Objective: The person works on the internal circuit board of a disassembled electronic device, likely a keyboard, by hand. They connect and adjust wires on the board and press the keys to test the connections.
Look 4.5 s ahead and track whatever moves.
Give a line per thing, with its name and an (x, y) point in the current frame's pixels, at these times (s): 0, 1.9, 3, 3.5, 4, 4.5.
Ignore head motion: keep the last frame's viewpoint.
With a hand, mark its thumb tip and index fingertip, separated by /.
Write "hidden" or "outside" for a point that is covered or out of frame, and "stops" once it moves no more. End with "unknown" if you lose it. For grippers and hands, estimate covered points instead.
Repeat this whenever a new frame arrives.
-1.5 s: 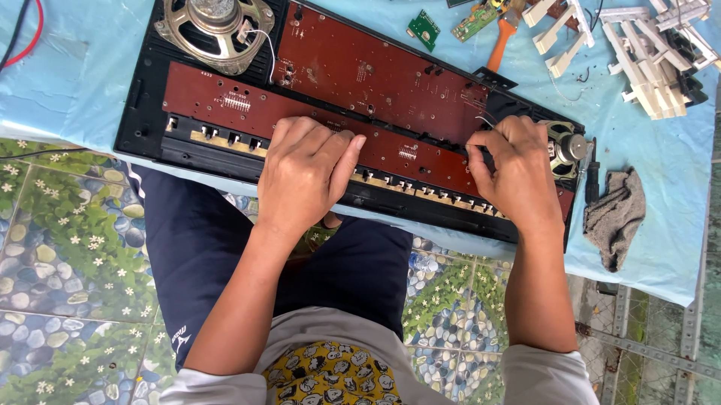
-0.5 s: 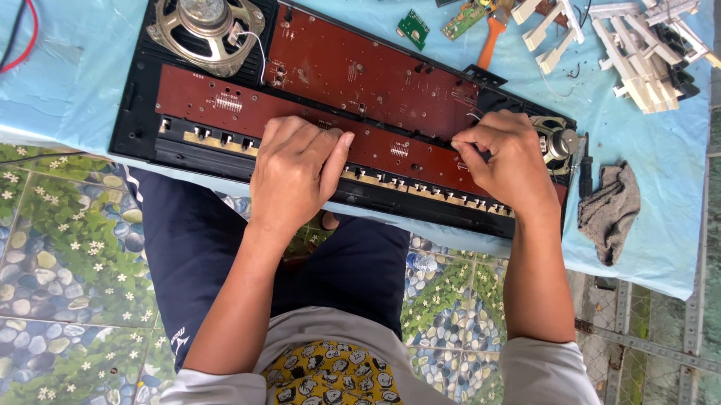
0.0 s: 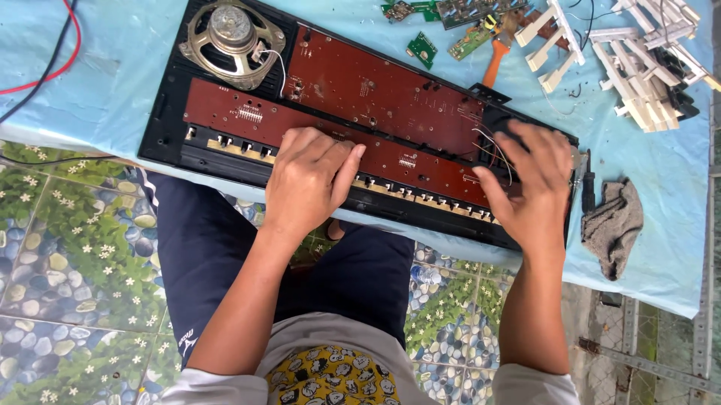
short thin white wire: (557, 113) (557, 113) (577, 101) (502, 171) (393, 273) (381, 261)
left hand: (360, 147)/(352, 152) (356, 148)/(348, 155) (347, 143)/(337, 152) (387, 211)/(384, 160) (378, 282)/(389, 266) (359, 263)/(364, 256)

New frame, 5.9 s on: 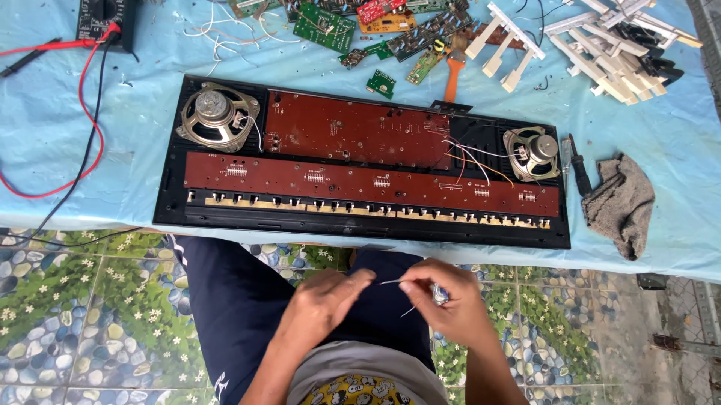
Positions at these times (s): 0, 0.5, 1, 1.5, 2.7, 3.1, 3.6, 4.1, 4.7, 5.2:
short thin white wire: (399, 281) (399, 289) (383, 286) (372, 298) (446, 173) (442, 151) (435, 148) (426, 150) (431, 150) (436, 149)
left hand: (360, 287)/(367, 273) (387, 307)/(390, 288) (370, 297)/(378, 286) (342, 295)/(357, 272) (355, 247)/(351, 237) (393, 213)/(388, 187) (412, 221)/(403, 184) (411, 219)/(410, 181) (411, 216)/(410, 182) (410, 213)/(412, 178)
right hand: (402, 288)/(402, 286) (402, 283)/(404, 272) (397, 307)/(390, 303) (383, 309)/(382, 308) (436, 206)/(434, 203) (435, 176)/(433, 174) (432, 168)/(432, 167) stops

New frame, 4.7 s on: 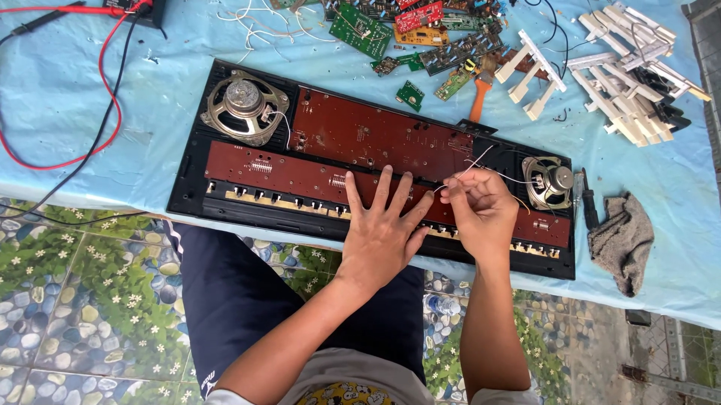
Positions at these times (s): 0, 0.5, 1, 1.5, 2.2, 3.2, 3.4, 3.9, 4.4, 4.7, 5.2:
short thin white wire: (465, 170) (468, 169) (466, 170) (467, 178) (457, 169) (432, 166) (433, 166) (435, 166) (433, 162) stops
right hand: (452, 183)/(456, 178) (447, 183)/(454, 178) (444, 186)/(453, 178) (439, 194)/(446, 177) (464, 169)/(482, 143) (429, 154)/(425, 150) stops

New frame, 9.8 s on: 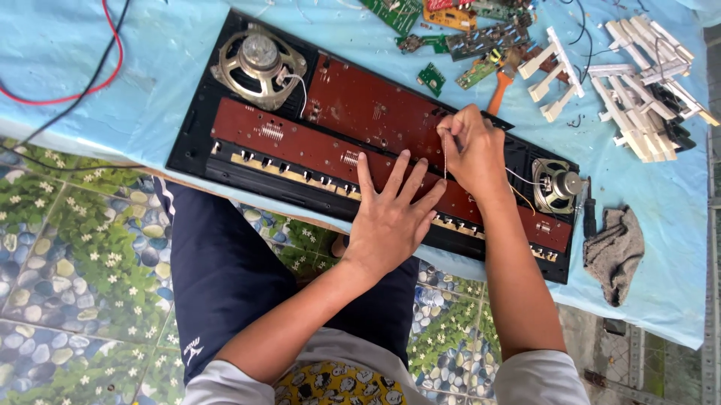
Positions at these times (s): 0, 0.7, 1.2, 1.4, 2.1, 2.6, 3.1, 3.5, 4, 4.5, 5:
short thin white wire: (446, 154) (454, 171) stops
curved thin white wire: hidden hidden hidden hidden (317, 9) outside (393, 23) (417, 111) (379, 261) (405, 256) (410, 270)
left hand: (433, 209)/(441, 180) (374, 239)/(376, 221) (236, 274)/(237, 262) (229, 278)/(203, 252) (233, 250)/(182, 223) (233, 244)/(183, 217) (231, 248)/(189, 221) (223, 261)/(220, 243) (366, 278)/(369, 265) (381, 284)/(379, 247) (377, 281)/(369, 288)
right hand: (442, 135)/(454, 133) (446, 196)/(455, 162) (440, 219)/(445, 193) (450, 214)/(464, 183) (336, 46)/(333, 23) (342, 17)/(343, 11) (411, 60)/(414, 44) (432, 146)/(431, 136) (388, 275)/(390, 267) (417, 272)/(421, 266) (426, 277)/(428, 269)

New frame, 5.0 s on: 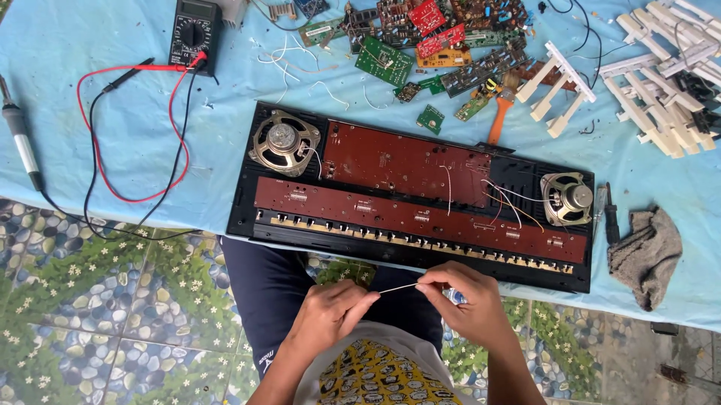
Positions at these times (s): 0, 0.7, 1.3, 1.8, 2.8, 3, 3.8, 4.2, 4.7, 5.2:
curved thin white wire: (398, 288) (418, 285) (389, 288) (444, 232) (433, 219) (428, 222) (412, 222) (406, 223) (424, 239) (441, 262)
left hand: (372, 297)/(366, 303) (384, 300)/(371, 304) (379, 292)/(386, 290) (402, 301)/(388, 303) (408, 250)/(413, 237) (403, 248)/(414, 234) (404, 250)/(413, 247) (401, 251)/(408, 243) (411, 255)/(407, 227) (422, 278)/(430, 274)
right hand: (419, 290)/(420, 283) (453, 284)/(453, 274) (416, 302)/(407, 294) (437, 275)/(432, 268) (434, 250)/(436, 246) (434, 251)/(434, 247) (415, 262)/(409, 257) (423, 257)/(423, 253) (446, 256)/(447, 259) (459, 240)/(456, 244)

